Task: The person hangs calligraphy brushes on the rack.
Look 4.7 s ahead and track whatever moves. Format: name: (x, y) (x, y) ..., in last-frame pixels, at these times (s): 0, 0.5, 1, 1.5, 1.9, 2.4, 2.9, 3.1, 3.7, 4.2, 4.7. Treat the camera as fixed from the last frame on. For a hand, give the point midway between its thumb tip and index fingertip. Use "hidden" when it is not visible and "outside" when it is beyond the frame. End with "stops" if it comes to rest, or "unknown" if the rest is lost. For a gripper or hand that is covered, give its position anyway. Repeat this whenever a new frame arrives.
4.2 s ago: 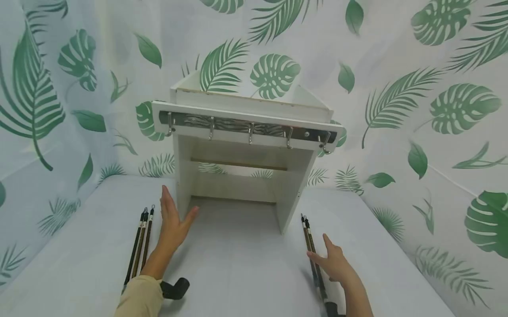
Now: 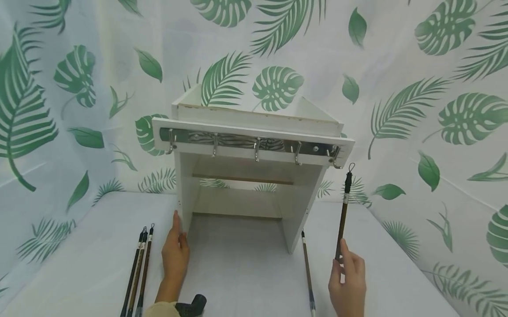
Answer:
dark brown calligraphy brush with black ends: (342, 224) (341, 224) (340, 224) (337, 224) (335, 223) (329, 224) (325, 224) (325, 224) (324, 226) (323, 225) (314, 215)
right hand: (348, 252) (348, 253) (347, 253) (346, 253) (344, 252) (338, 250) (332, 251) (330, 251) stops

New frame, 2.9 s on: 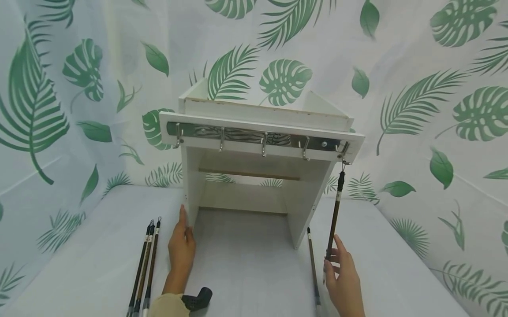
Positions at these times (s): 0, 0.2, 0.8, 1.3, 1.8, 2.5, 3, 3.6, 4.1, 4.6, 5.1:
dark brown calligraphy brush with black ends: (333, 222) (333, 222) (333, 223) (332, 223) (321, 212) stops
reddish-brown calligraphy brush: (314, 267) (314, 267) (314, 267) (314, 267) (314, 267) (314, 267) (314, 267) (314, 270) (313, 274) (315, 266) (313, 254)
right hand: (339, 248) (337, 248) (336, 249) (335, 250) (335, 250) (329, 259) (322, 275) (323, 288) (323, 291) (326, 285) (323, 266)

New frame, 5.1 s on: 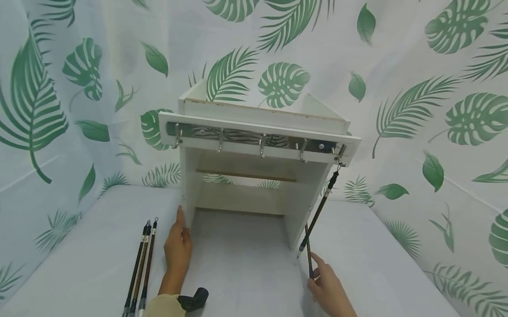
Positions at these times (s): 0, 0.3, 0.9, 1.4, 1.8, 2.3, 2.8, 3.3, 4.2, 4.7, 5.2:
reddish-brown calligraphy brush: (309, 254) (311, 239) (331, 217) (333, 215) (331, 215) (324, 216) (312, 217) (304, 218) (298, 220) stops
right hand: (318, 266) (318, 257) (329, 248) (328, 248) (326, 248) (321, 250) (313, 252) (307, 255) stops

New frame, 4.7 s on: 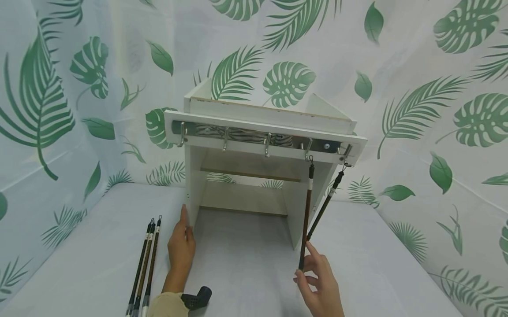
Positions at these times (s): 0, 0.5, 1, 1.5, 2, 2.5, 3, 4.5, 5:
reddish-brown calligraphy brush: (306, 219) (303, 219) (300, 219) (298, 219) (290, 206) stops
right hand: (309, 257) (308, 257) (306, 255) (303, 257) (315, 248) (349, 206) (323, 199) (319, 202) (319, 202)

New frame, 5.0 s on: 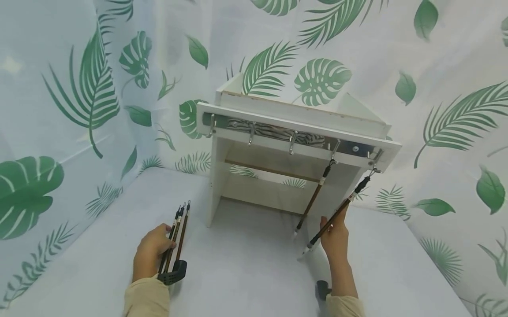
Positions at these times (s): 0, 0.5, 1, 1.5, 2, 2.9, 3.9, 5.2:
black calligraphy brush: (169, 244) (170, 225) (178, 202) (188, 194) (196, 196) (193, 196) (205, 188) (208, 183)
left hand: (181, 238) (184, 217) (190, 198) (198, 189) (208, 191) (207, 189) (215, 195) (190, 237)

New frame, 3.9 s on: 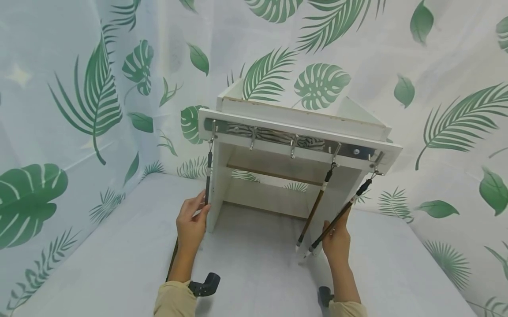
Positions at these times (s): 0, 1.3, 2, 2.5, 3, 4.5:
golden-brown calligraphy brush with white label: hidden (181, 245) (187, 230) (196, 202) (204, 202) (231, 204)
left hand: (217, 199) (192, 242) (199, 223) (207, 197) (216, 198) (243, 205)

